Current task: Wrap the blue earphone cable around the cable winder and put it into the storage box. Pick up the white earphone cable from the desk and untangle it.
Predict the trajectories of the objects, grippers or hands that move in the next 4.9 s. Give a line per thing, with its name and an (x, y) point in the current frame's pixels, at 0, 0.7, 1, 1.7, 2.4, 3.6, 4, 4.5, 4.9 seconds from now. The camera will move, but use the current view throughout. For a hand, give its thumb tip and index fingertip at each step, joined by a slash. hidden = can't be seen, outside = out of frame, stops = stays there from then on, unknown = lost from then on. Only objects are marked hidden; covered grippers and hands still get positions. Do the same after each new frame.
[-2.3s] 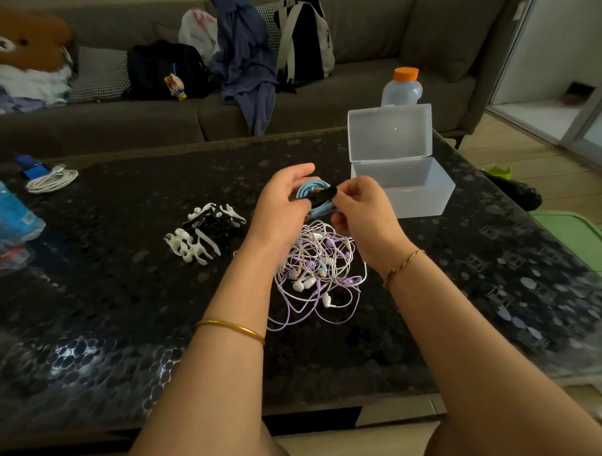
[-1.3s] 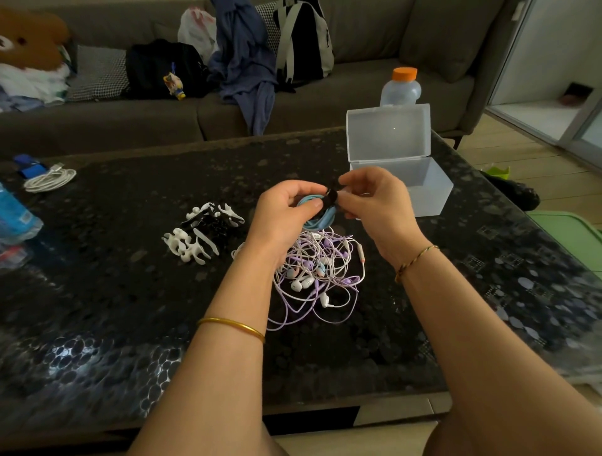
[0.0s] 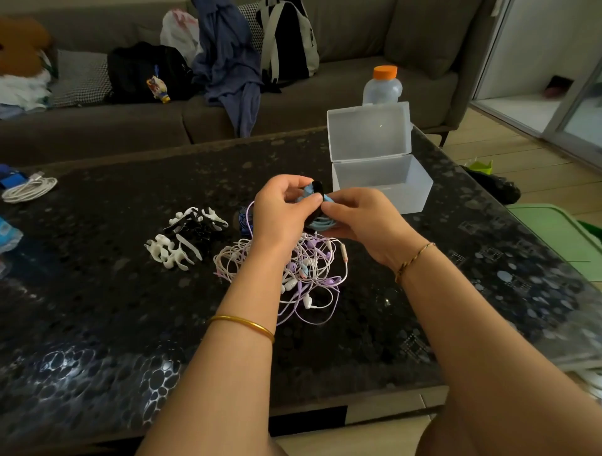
blue earphones coiled on black winder: (318, 207) (325, 208) (329, 209) (334, 198) (365, 165) hidden (354, 205) stops
left hand: (318, 194)/(312, 179) (311, 191)/(312, 187) (330, 190)/(317, 195) (318, 186)/(313, 176) (356, 159)/(339, 153) (267, 195)/(275, 189) (281, 232)/(282, 219) (247, 188)/(252, 187) (264, 171)/(274, 169)
right hand: (321, 203)/(315, 202) (325, 209)/(318, 200) (329, 208)/(325, 201) (336, 204)/(333, 197) (372, 166)/(373, 161) (327, 198)/(317, 197) (327, 223)/(321, 226) (350, 236)/(348, 239) (295, 226)/(291, 222)

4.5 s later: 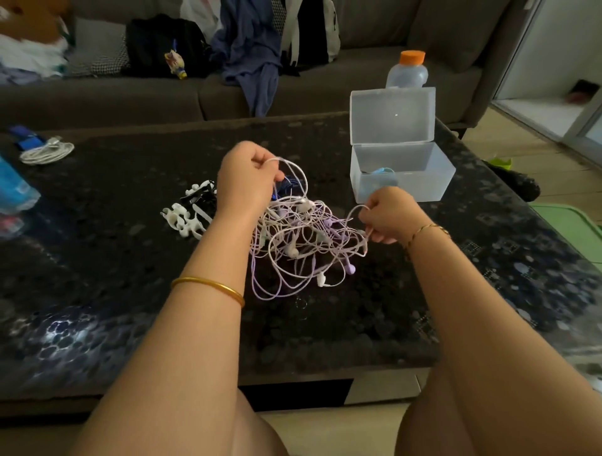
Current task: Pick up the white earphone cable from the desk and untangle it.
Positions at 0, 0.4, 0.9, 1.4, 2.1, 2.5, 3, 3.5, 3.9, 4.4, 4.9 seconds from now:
tangled white and purple earphone cables: (306, 237) (308, 235) (306, 232) (305, 238) (305, 236) (316, 240) (314, 240) (315, 235) (313, 242) (312, 241) (318, 243)
left hand: (271, 158)/(276, 159) (292, 140)/(303, 138) (261, 156)/(276, 148) (281, 161)/(298, 155) (302, 161)/(319, 165) (302, 215)/(308, 210) (302, 191)/(309, 187) (291, 179)/(296, 166) (270, 218)/(272, 201) (296, 187)/(299, 196) (318, 198)/(316, 200)
right hand: (368, 217)/(365, 221) (318, 200)/(313, 196) (369, 172)/(364, 169) (316, 158)/(305, 182) (330, 154)/(326, 154) (379, 122)/(368, 118) (412, 209)/(416, 200) (349, 175)/(345, 185) (412, 126)/(403, 124) (408, 156)/(401, 167) (404, 114)/(402, 134)

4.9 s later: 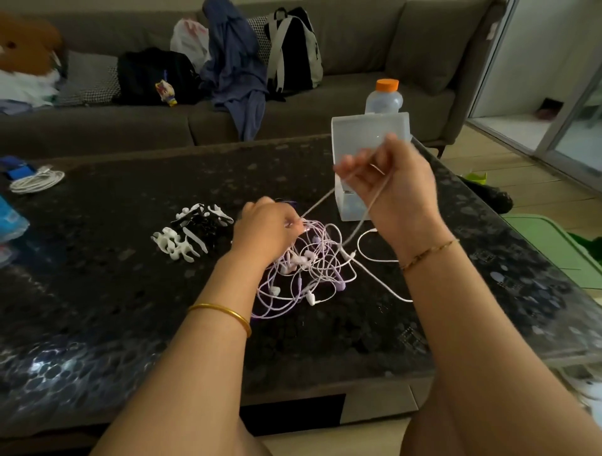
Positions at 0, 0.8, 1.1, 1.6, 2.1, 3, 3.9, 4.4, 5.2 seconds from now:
tangled white and purple earphone cables: (304, 261) (292, 257) (295, 257) (300, 255) (297, 250) (314, 254) (303, 253) (306, 257) (310, 260)
left hand: (303, 218)/(301, 220) (268, 208)/(266, 195) (275, 220)/(271, 225) (294, 196)/(294, 192) (239, 200)/(240, 202) (329, 203)/(331, 191) (316, 176)/(321, 162) (319, 182)/(322, 167) (310, 184)/(319, 189)
right hand: (375, 141)/(374, 159) (339, 190)/(337, 197) (362, 165)/(363, 169) (315, 221)/(317, 220) (360, 181)/(353, 180) (374, 152)/(373, 157) (341, 158)/(340, 168) (332, 172)/(329, 179) (318, 186)/(317, 187)

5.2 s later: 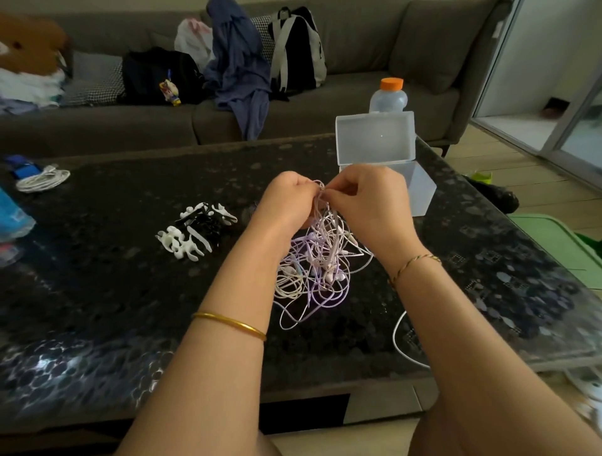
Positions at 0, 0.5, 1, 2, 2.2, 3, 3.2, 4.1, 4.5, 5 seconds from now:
tangled white and purple earphone cables: (315, 259) (312, 261) (313, 263) (310, 266) (305, 266) (307, 271) (311, 266) (316, 268) (308, 265) (304, 271)
left hand: (315, 183)/(324, 188) (319, 201)/(322, 205) (299, 206)/(308, 210) (277, 224)/(289, 216) (279, 219)/(288, 219) (290, 214)/(299, 212) (289, 221)/(302, 216) (343, 230)/(335, 226) (306, 226)/(308, 223) (292, 239)/(306, 232)
right hand: (323, 185)/(322, 186) (324, 197)/(321, 196) (319, 196)/(316, 205) (319, 178)/(315, 196) (300, 206)/(312, 228) (305, 189)/(301, 225) (376, 143)/(375, 170) (366, 154)/(364, 162) (331, 233)/(336, 234) (378, 167)/(372, 170)

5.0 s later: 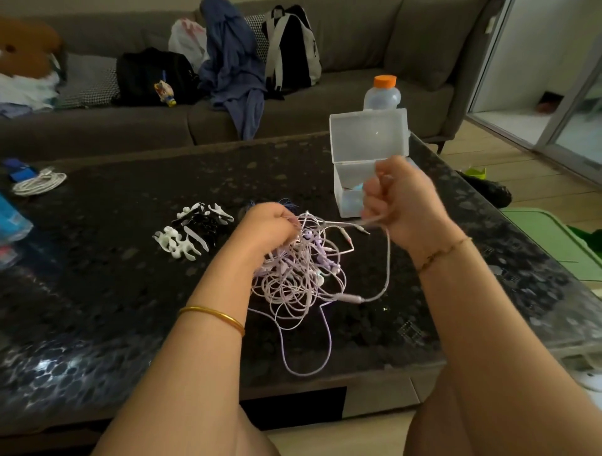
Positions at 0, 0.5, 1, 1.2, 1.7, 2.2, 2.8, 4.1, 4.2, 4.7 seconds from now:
tangled white and purple earphone cables: (299, 268) (294, 266) (295, 265) (298, 265) (298, 267) (295, 261) (291, 256) (295, 263) (296, 264) (305, 261)
left hand: (286, 237)/(301, 229) (260, 221)/(287, 221) (284, 215)/(292, 217) (290, 191)/(297, 217) (277, 190)/(301, 222) (260, 187)/(285, 197) (260, 176)/(280, 178) (269, 177)/(280, 194) (287, 187)/(281, 205) (330, 199)/(318, 178)
right hand: (369, 164)/(364, 167) (368, 155)/(362, 165) (301, 232)/(314, 234) (299, 245)/(305, 245) (304, 213)/(309, 226) (394, 191)/(395, 205) (318, 254)/(316, 250) (310, 223)/(314, 208) (315, 214)/(313, 213) (324, 196)/(318, 201)

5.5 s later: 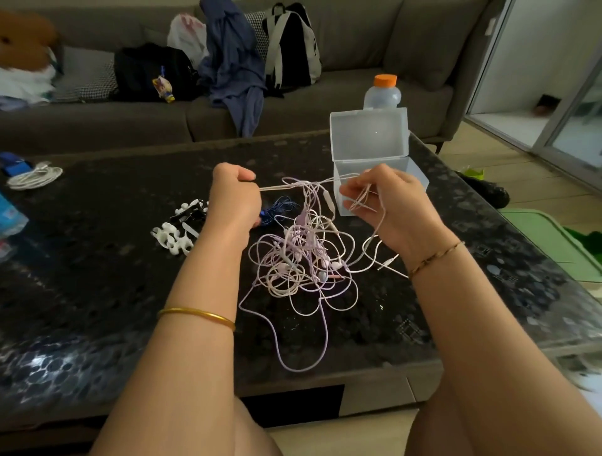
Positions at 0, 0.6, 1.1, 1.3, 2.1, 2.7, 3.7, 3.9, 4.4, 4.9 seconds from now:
tangled white and purple earphone cables: (301, 252) (301, 258) (307, 253) (307, 253) (296, 255) (300, 255) (301, 258) (303, 250) (312, 257) (309, 255)
left hand: (244, 189)/(247, 169) (307, 198)/(318, 187) (310, 210)/(318, 211) (300, 195)/(310, 200) (289, 174)/(304, 179) (298, 176)/(315, 176) (301, 217)/(302, 222) (257, 204)/(261, 211) (308, 212)/(309, 210) (276, 199)/(285, 198)
right hand: (356, 178)/(353, 177) (353, 184)/(346, 179) (386, 174)/(391, 176) (388, 177)/(387, 176) (326, 214)/(325, 245) (320, 197)/(319, 195) (381, 149)/(387, 152) (410, 162)/(403, 162) (384, 173)/(380, 187) (342, 212)/(342, 227)

